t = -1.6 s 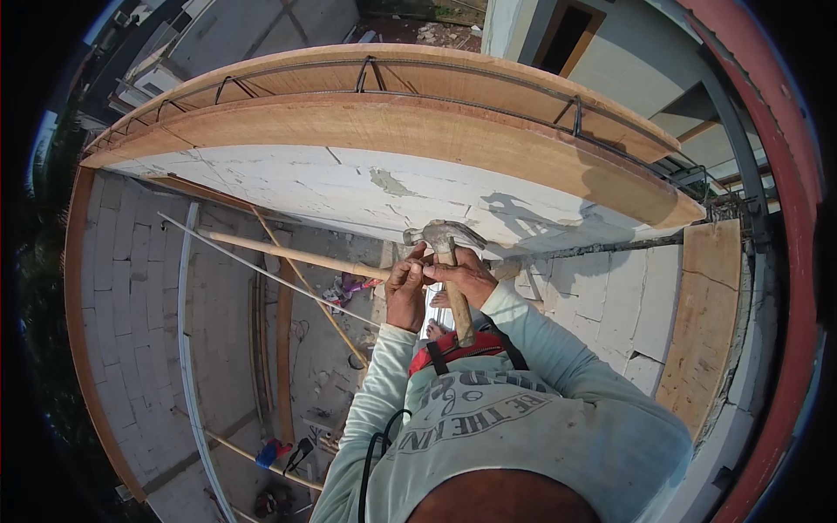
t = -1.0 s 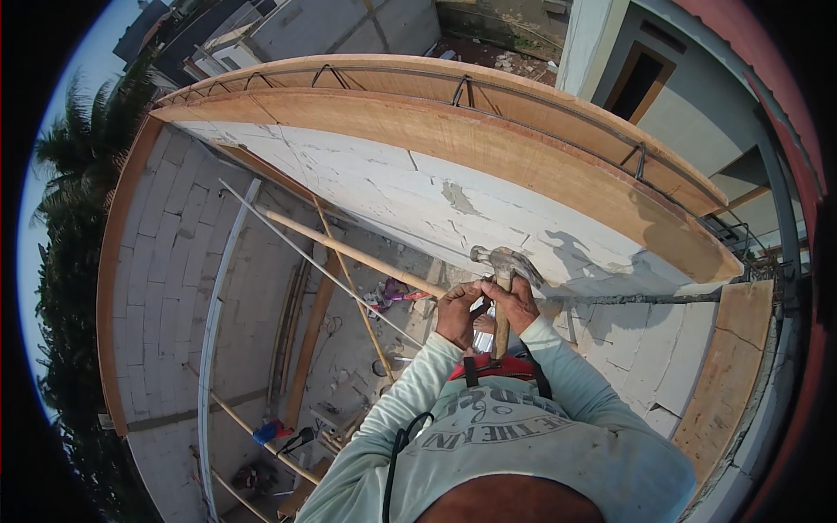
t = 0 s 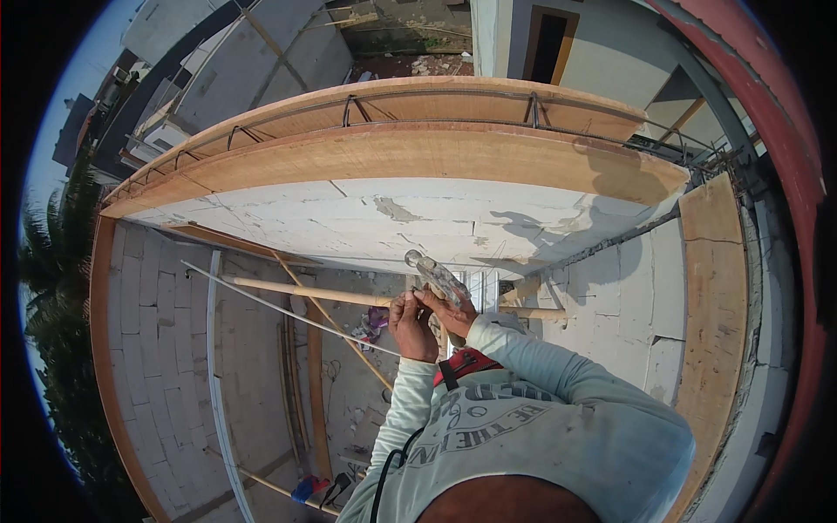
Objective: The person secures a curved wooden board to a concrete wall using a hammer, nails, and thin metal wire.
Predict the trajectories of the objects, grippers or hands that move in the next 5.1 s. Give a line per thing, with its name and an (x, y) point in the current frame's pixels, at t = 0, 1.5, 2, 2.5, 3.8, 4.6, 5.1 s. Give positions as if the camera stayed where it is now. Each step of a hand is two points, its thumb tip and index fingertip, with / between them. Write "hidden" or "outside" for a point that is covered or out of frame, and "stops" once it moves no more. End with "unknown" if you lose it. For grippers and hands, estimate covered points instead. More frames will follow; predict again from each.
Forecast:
claw hammer with wooden handle: (442, 285) (476, 306) (503, 292) (593, 242) (712, 200) (707, 202) (704, 202)
long metal nail: hidden (444, 308) (460, 286) (440, 203) (416, 153) hidden hidden
left hand: (407, 294)/(414, 296) (444, 299)/(444, 299) (464, 284)/(463, 280) (436, 195)/(430, 203) (417, 146)/(405, 148) (451, 118)/(434, 123) (456, 70)/(448, 85)
right hand: (425, 288)/(419, 287) (457, 295)/(459, 301) (484, 283)/(487, 294) (572, 252)/(568, 251) (705, 180)/(705, 186) (702, 179)/(700, 188) (697, 179)/(700, 184)

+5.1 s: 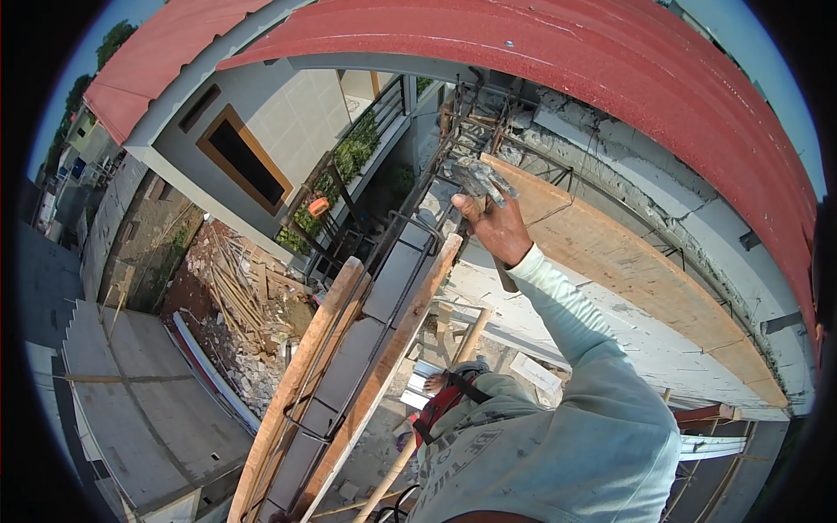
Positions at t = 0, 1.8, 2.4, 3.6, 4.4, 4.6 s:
claw hammer with wooden handle: (487, 199) (510, 232) (410, 353) (408, 423) (409, 401) (408, 399)
long metal nail: hidden (391, 426) (359, 410) (354, 466) (371, 462) (371, 463)
left hand: (259, 512)/(264, 498) (411, 412)/(403, 403) (381, 384)/(385, 371) (371, 452)/(386, 447) (379, 439)/(398, 435) (379, 438)/(398, 435)
right hand: (458, 194)/(461, 181) (480, 240)/(485, 235) (426, 364)/(419, 321) (538, 117)/(531, 99) (540, 113)/(533, 96) (537, 110)/(528, 93)

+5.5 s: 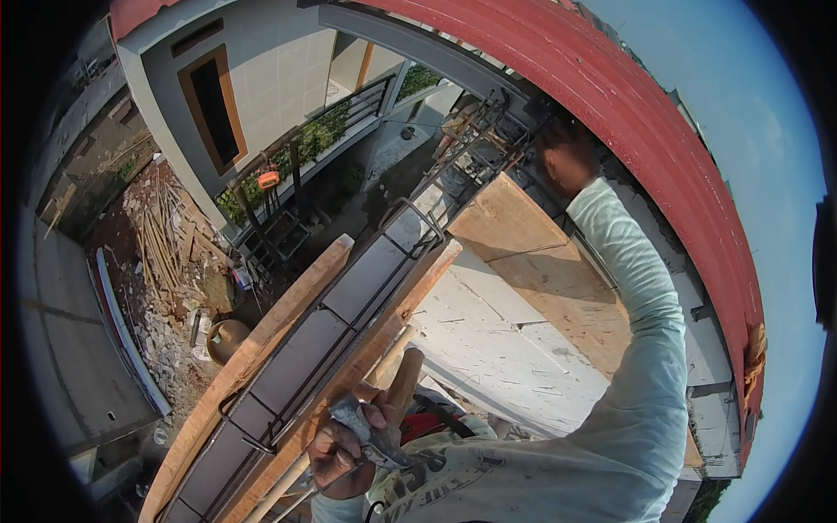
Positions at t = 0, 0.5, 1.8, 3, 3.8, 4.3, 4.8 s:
long metal nail: (332, 481) (344, 489) hidden hidden (359, 474) (365, 472) (367, 486)
small grey concrete chunk: hidden hidden hidden hidden (537, 158) (545, 154) (578, 171)
left hand: (343, 455)/(358, 449) (355, 461)/(367, 453) (368, 462)/(375, 456) (349, 442)/(355, 438) (352, 442)/(360, 444) (370, 461)/(371, 458) (369, 466)/(373, 450)
right hand: (547, 143)/(541, 121) (552, 151)/(540, 128) (553, 161)/(543, 137) (553, 164)/(539, 139) (557, 169)/(543, 141) (551, 163)/(544, 138) (574, 180)/(585, 164)

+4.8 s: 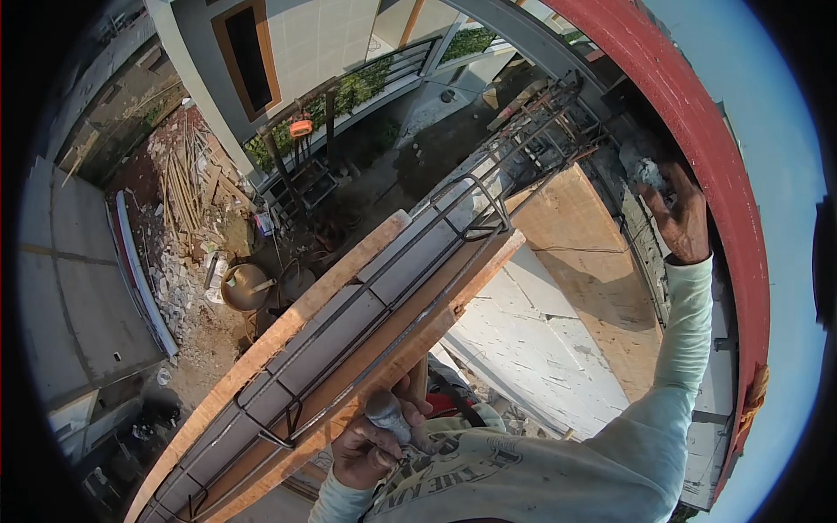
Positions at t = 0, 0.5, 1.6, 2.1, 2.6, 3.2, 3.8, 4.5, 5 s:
claw hammer with wooden handle: (396, 412) (397, 401) (404, 411) (401, 418) (414, 431) (411, 437) (425, 437) (418, 409) (436, 414)
long metal nail: (387, 481) (389, 461) (409, 468) hidden hidden hidden hidden (431, 467) (445, 469)
small grey concrete chunk: (650, 178) (521, 321) hidden hidden hidden hidden hidden hidden hidden
left hand: (393, 462)/(398, 443) (396, 461)/(397, 442) (401, 448)/(403, 427) (415, 463)/(403, 448) (419, 465)/(420, 444) (438, 457)/(440, 436) (429, 462)/(427, 444) (424, 458)/(416, 448) (436, 463)/(434, 454)
right hand: (645, 187)/(657, 172) (523, 328)/(528, 315) (607, 272)/(599, 233) (503, 60)/(512, 61) (464, 105)/(487, 121) (459, 142)/(478, 141) (455, 146)/(473, 153) (437, 63)/(455, 68) (484, 75)/(510, 95)

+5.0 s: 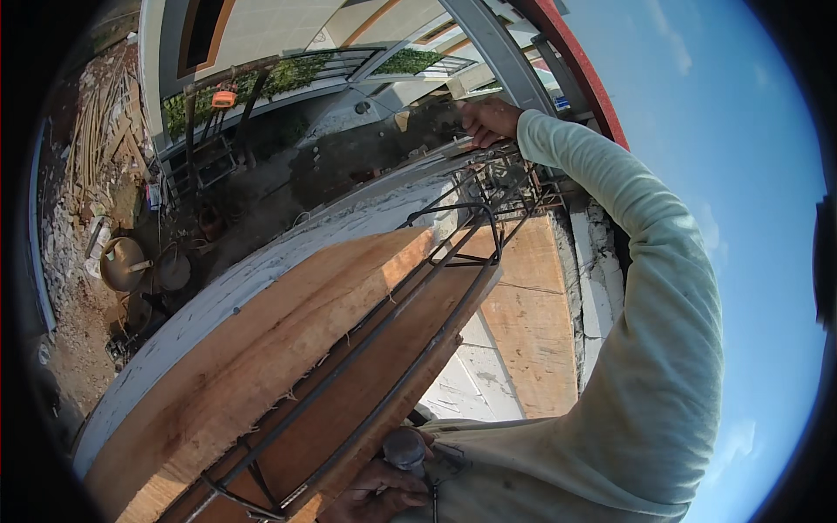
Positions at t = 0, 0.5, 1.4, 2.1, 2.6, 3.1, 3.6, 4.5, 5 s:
claw hammer with wooden handle: (408, 450) (415, 452) (398, 443) (395, 452) (392, 438) (398, 441) (390, 439) (379, 438) (391, 438)
long metal nail: (434, 503) (440, 505) (429, 511) (428, 503) (419, 513) (395, 516) (373, 511) (384, 519) (379, 521)
left hand: (420, 499)/(419, 491) (406, 485)/(410, 449) (419, 491)/(407, 475) (417, 496)/(408, 481) (419, 492)/(406, 467) (407, 488)/(389, 467) (384, 477)/(372, 470) (389, 500)/(367, 476) (389, 493)/(371, 473)
right hand: (458, 102)/(471, 128) (448, 80)/(458, 102) (535, 178)/(531, 173) (525, 184)/(525, 193) (520, 180)/(520, 182) (570, 188)/(568, 174) (534, 223)/(534, 213) (531, 218)/(525, 199) (537, 211)/(527, 191)

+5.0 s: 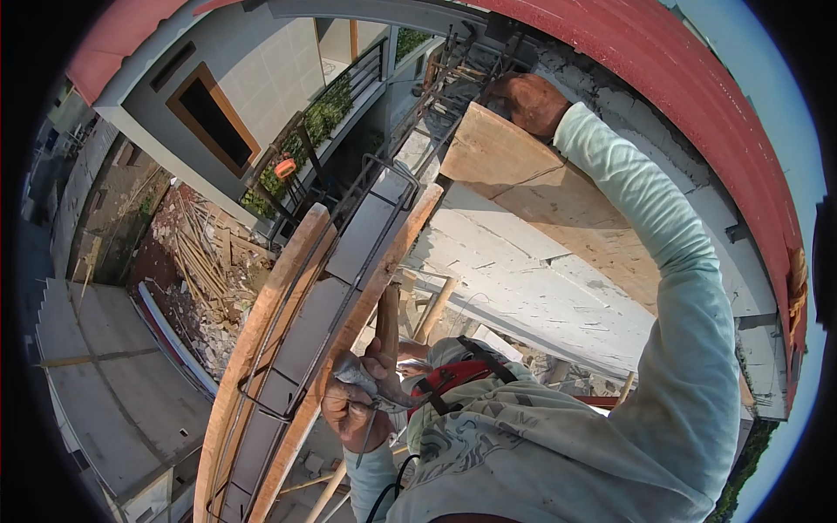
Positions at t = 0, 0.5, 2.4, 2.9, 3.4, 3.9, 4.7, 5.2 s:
claw hammer with wooden handle: (377, 366) (407, 392) (398, 418) (389, 433) (396, 435) (392, 417) (398, 421) (397, 414)
long metal nail: (366, 437) (401, 447) (397, 470) (390, 484) (382, 488) (375, 441) (361, 431) (355, 420)
thin metal nail: hidden hidden hidden hidden (312, 130) (417, 369) (416, 362) (384, 388)
left hand: (365, 410)/(370, 397) (392, 436)/(396, 416) (390, 453)/(394, 439) (382, 465)/(388, 456) (378, 466)/(382, 455) (374, 429)/(384, 425) (369, 425)/(376, 416) (364, 412)/(369, 401)
right hand: (517, 100)/(495, 90) (440, 165)/(434, 142) (318, 173)/(331, 167) (315, 167)/(323, 159) (297, 143)/(311, 141) (429, 348)/(409, 329) (427, 375)/(410, 346) (411, 398)/(386, 399)

